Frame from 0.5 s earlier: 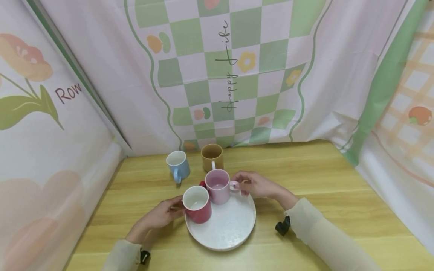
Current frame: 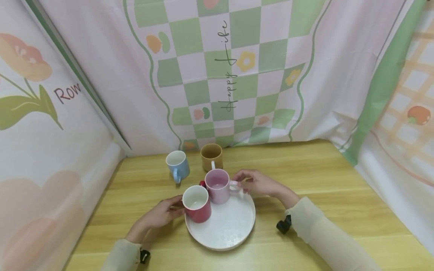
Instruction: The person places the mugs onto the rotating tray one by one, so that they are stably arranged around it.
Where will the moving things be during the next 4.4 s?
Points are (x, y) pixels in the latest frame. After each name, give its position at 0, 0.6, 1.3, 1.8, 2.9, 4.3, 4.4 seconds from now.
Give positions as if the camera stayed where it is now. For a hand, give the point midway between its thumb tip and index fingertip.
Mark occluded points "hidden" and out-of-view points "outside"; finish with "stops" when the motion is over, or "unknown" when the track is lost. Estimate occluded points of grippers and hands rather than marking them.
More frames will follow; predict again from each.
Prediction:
pink mug: (218, 186) (218, 186) (218, 186) (220, 186) (222, 187) (228, 188) (228, 188)
red mug with white interior: (197, 204) (197, 204) (197, 204) (197, 203) (198, 200) (201, 195) (202, 195)
left hand: (197, 203) (197, 202) (191, 197) (190, 195) (185, 192) (178, 184) (178, 184)
right hand: (244, 183) (249, 181) (249, 186) (251, 188) (250, 187) (254, 191) (254, 192)

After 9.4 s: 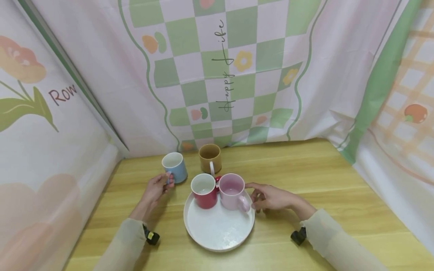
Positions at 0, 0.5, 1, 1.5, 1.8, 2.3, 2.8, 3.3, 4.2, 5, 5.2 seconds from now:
light blue mug: (175, 168) (172, 169) (170, 171) (172, 174) (172, 177) (172, 182) (173, 187) (178, 195) (193, 205) (211, 211) (215, 212)
left hand: (180, 174) (177, 177) (176, 179) (175, 184) (175, 188) (174, 194) (174, 201) (177, 212) (190, 223) (207, 227) (212, 227)

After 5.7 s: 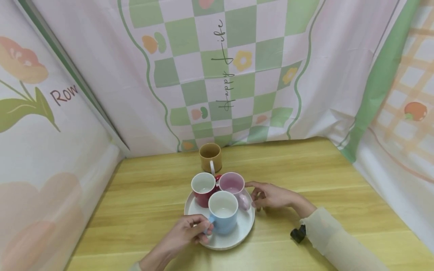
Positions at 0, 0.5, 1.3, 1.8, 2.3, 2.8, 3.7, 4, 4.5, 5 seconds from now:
light blue mug: (223, 212) (228, 214) (229, 216) (228, 217) (229, 217) stops
left hand: (220, 227) (224, 229) (227, 232) (225, 230) (225, 227) (230, 231) (219, 219) (210, 209) (198, 194) (194, 185)

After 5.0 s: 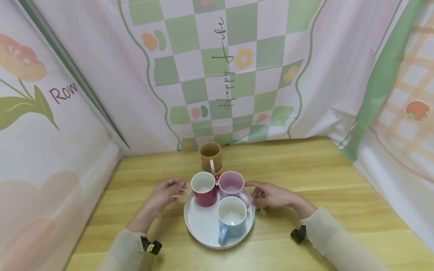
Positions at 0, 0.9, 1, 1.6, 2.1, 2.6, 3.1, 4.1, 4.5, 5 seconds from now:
left hand: (194, 184) (198, 170) (199, 169) (206, 168) (210, 166) (216, 165) (218, 165) (215, 166) stops

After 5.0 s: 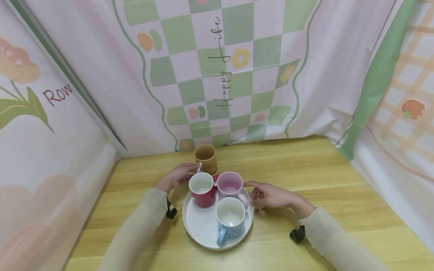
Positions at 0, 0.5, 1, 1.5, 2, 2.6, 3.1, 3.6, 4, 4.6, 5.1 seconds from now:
mustard brown mug with white handle: (206, 159) (205, 159) (205, 159) (205, 159) (201, 159) (196, 160) (191, 162) (186, 165) (185, 166) (178, 172) (174, 179)
left hand: (210, 166) (210, 165) (210, 165) (209, 165) (205, 166) (199, 167) (194, 170) (188, 174) (186, 177) (179, 184) (174, 191)

